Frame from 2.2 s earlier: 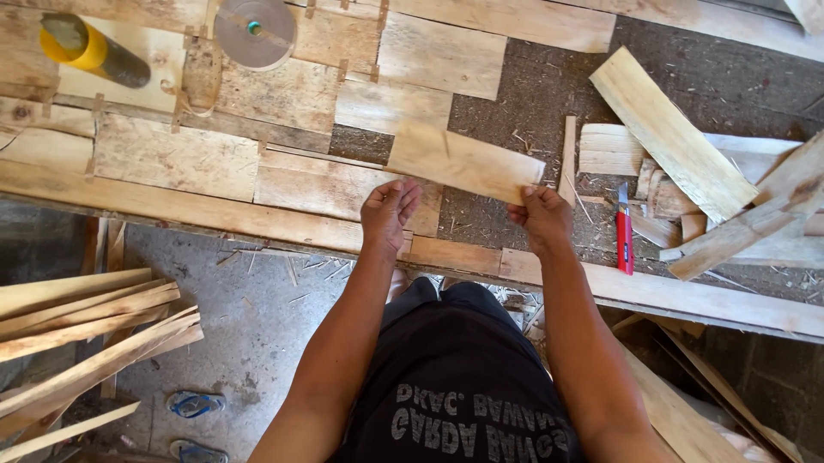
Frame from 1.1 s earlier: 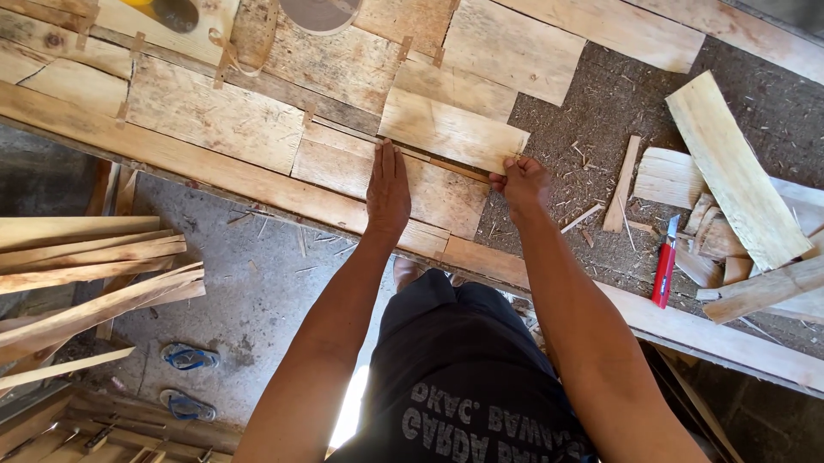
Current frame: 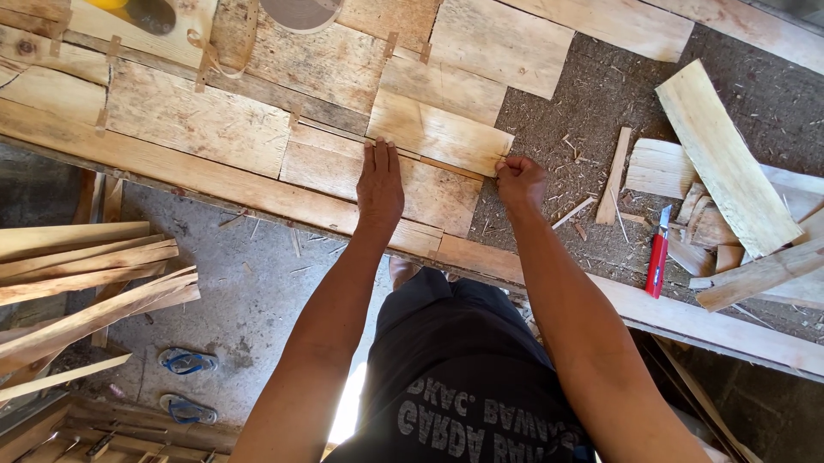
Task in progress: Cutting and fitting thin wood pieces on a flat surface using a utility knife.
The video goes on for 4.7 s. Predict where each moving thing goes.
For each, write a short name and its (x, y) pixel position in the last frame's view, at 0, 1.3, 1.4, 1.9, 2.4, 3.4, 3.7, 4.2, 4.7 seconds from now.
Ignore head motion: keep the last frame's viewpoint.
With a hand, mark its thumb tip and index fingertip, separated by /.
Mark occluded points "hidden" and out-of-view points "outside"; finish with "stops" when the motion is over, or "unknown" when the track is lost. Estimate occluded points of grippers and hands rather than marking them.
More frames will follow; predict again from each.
pale wood veneer piece: (439, 132) (437, 135) (437, 134) (436, 134) (438, 136) (439, 137) (410, 127) stops
red utility knife: (658, 255) (658, 255) (658, 255) (658, 255) (658, 255) (658, 255) (658, 255) (657, 260) (633, 240)
left hand: (389, 175)/(388, 142) (387, 178)/(397, 141) (387, 178)/(397, 142) (387, 178)/(397, 143) (386, 183)/(398, 144) (391, 178)/(401, 145) (398, 177)/(403, 148) (411, 167)/(405, 165) (425, 164)/(403, 159)
right hand: (498, 165)/(502, 163) (496, 167)/(502, 167) (496, 167)/(502, 167) (496, 166)/(503, 167) (497, 166)/(503, 165) (527, 170)/(530, 168) (626, 244)/(661, 234) (650, 273)/(672, 261) (628, 248)/(635, 239)

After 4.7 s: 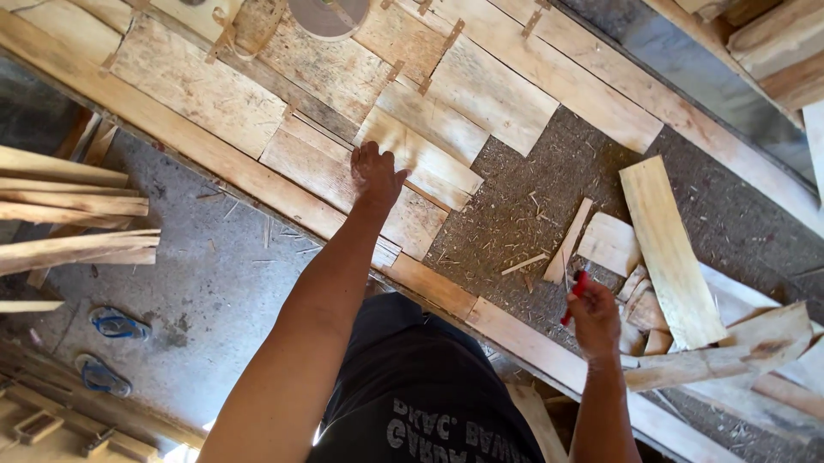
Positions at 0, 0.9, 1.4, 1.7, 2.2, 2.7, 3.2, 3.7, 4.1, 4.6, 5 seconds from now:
red utility knife: (577, 288) (375, 140) (369, 134) (374, 136) (373, 131) (373, 134) (376, 135) (396, 145) (417, 158) (422, 162) (432, 172)
left hand: (408, 173)/(389, 163) (411, 166)/(380, 144) (407, 164)/(378, 143) (405, 165)/(378, 140) (408, 162)/(377, 138) (403, 163)/(376, 137) (404, 162)/(374, 138) (407, 162)/(375, 140) (408, 165)/(377, 139) (403, 167)/(385, 131) (401, 169)/(384, 134)
right hand: (573, 298)/(581, 292) (409, 159)/(390, 135) (402, 159)/(383, 128) (406, 158)/(386, 129) (401, 153)/(383, 123) (398, 154)/(383, 125) (401, 159)/(381, 128) (418, 155)/(398, 136) (444, 172)/(419, 149) (455, 179)/(420, 154) (462, 187)/(430, 161)

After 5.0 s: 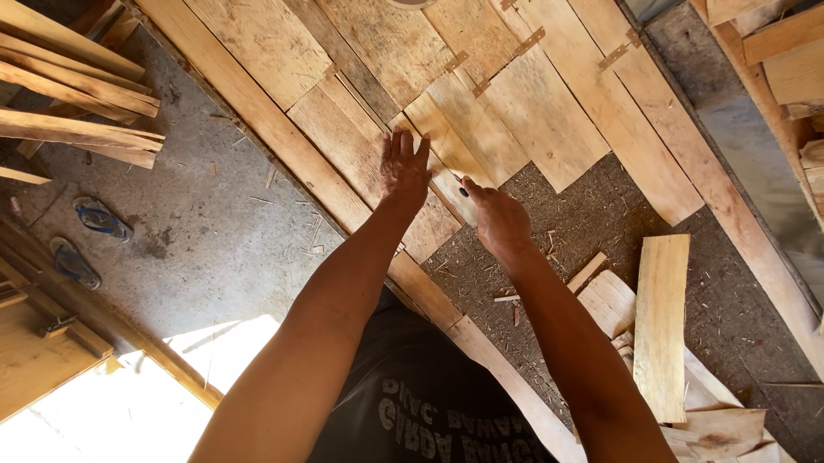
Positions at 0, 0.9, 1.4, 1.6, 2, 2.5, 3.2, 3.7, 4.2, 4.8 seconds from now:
cracked wood veneer strip: hidden hidden hidden hidden (457, 156) (463, 145) (609, 216) (603, 223) (597, 217) (590, 217)
red utility knife: (465, 192) (495, 228) (541, 271) (555, 286) (568, 291) stops
left hand: (431, 172)/(425, 130) (431, 175)/(427, 133) (432, 176)/(426, 132) (434, 176)/(426, 133) (435, 179)/(418, 131) (439, 176)/(418, 144) stops
right hand: (488, 212)/(464, 176) (520, 252)/(497, 220) (552, 287)/(540, 265) (559, 297)/(564, 287) (499, 193)/(503, 185) (489, 160)/(485, 164) (625, 226)/(627, 224) (616, 222)/(619, 217) (594, 206)/(610, 201) (588, 203)/(604, 202)

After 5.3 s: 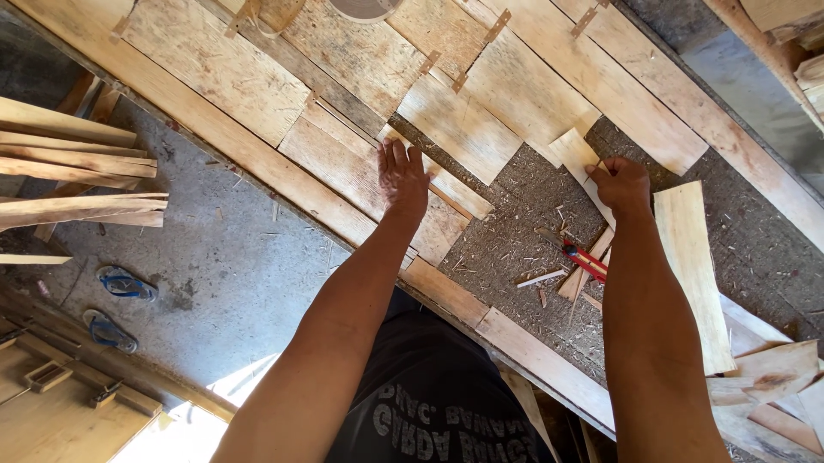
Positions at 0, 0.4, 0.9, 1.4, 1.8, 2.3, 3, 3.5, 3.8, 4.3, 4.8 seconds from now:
cracked wood veneer strip: (590, 179) (595, 179) (542, 166) (600, 186) (593, 182) (586, 182) stops
red utility knife: (583, 261) (583, 261) (583, 261) (583, 261) (583, 261) (574, 259) (582, 266) (517, 272) (460, 257) (456, 267) (453, 270)
left hand: (432, 173)/(406, 150) (432, 174)/(407, 150) (429, 172)/(406, 145) (429, 172)/(406, 145) (431, 173)/(406, 148) (413, 172)/(399, 151) (426, 167)/(425, 159) (431, 198)/(443, 172) (438, 190)/(436, 182) (429, 188)/(446, 168) (423, 187)/(447, 167)
right hand: (587, 167)/(598, 174) (590, 163)/(599, 171) (539, 159)/(547, 161) (589, 172)/(602, 179) (590, 203)/(603, 193) (572, 279)/(586, 258) (588, 289)/(600, 276) (499, 284)/(511, 280) (444, 273)/(461, 269) (440, 279)/(461, 271) (439, 281)/(457, 275)

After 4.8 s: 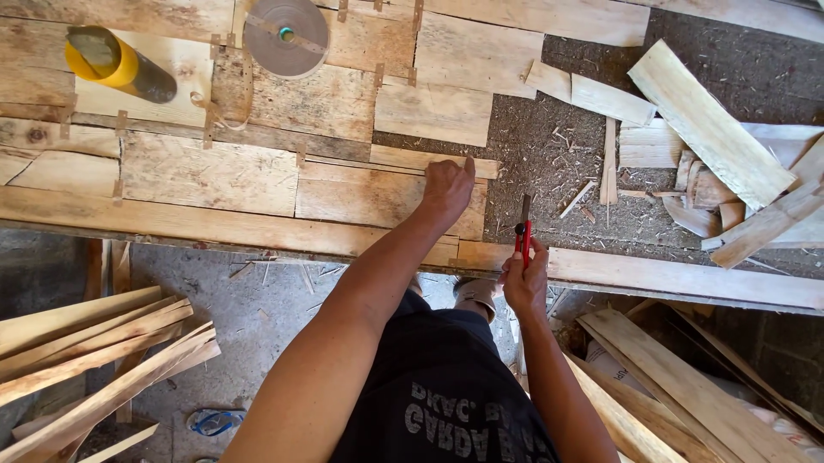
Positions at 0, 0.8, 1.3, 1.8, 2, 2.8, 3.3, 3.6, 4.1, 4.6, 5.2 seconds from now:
red utility knife: (524, 237) (516, 231) (512, 220) (505, 202) (501, 197) (502, 196) (502, 195) (500, 199) (497, 216) (502, 195) (493, 203)
left hand: (455, 182)/(466, 154) (456, 181)/(465, 150) (453, 184)/(470, 154) (448, 195)/(486, 165) stops
right hand: (517, 252)/(529, 239) (512, 249)/(523, 231) (506, 238)/(522, 204) (494, 227)/(510, 190) (493, 227)/(508, 193) (491, 231)/(507, 196) (493, 231)/(507, 191) (492, 239)/(500, 198) (493, 250)/(499, 212) (497, 228)/(509, 191) (493, 231)/(497, 196)

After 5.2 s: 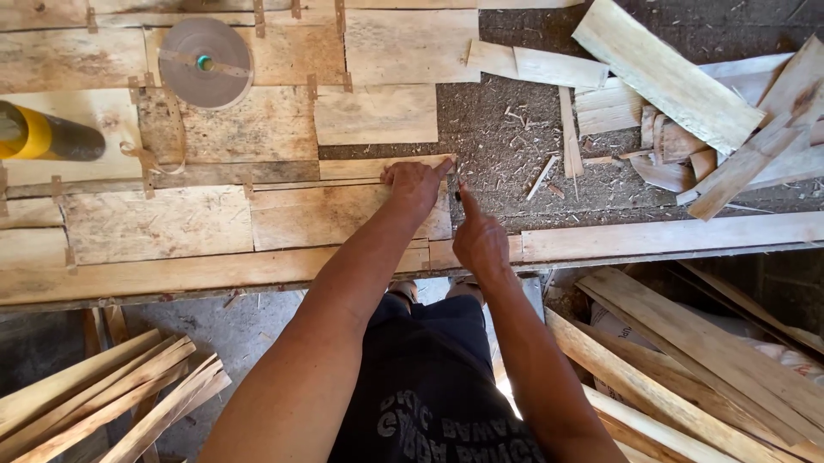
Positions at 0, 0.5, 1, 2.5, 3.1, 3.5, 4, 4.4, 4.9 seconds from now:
pale wood veneer piece: (384, 166) (384, 166) (384, 166) (400, 163) (410, 162) stops
cracked wood veneer strip: (537, 66) (537, 66) (537, 66) (537, 66) (555, 59) (566, 45) (442, 61) (371, 118) (396, 137)
red utility knife: (458, 194) (467, 186) (464, 183) (540, 169) (552, 166) stops
left hand: (416, 187)/(448, 153) (414, 187)/(444, 156) (415, 189)/(447, 156) (416, 188)/(409, 178) (421, 188)/(415, 174) (417, 191)/(417, 176) (422, 191)/(417, 169) (422, 190)/(417, 168) (414, 190)/(405, 167)
right hand: (467, 221)/(466, 185) (470, 216)/(476, 179) (469, 215)/(472, 177) (538, 182)/(556, 155) (587, 87)/(587, 42) (610, 49)/(605, 35) (492, 54)/(471, 32) (427, 135)/(414, 95) (451, 156)/(440, 123)

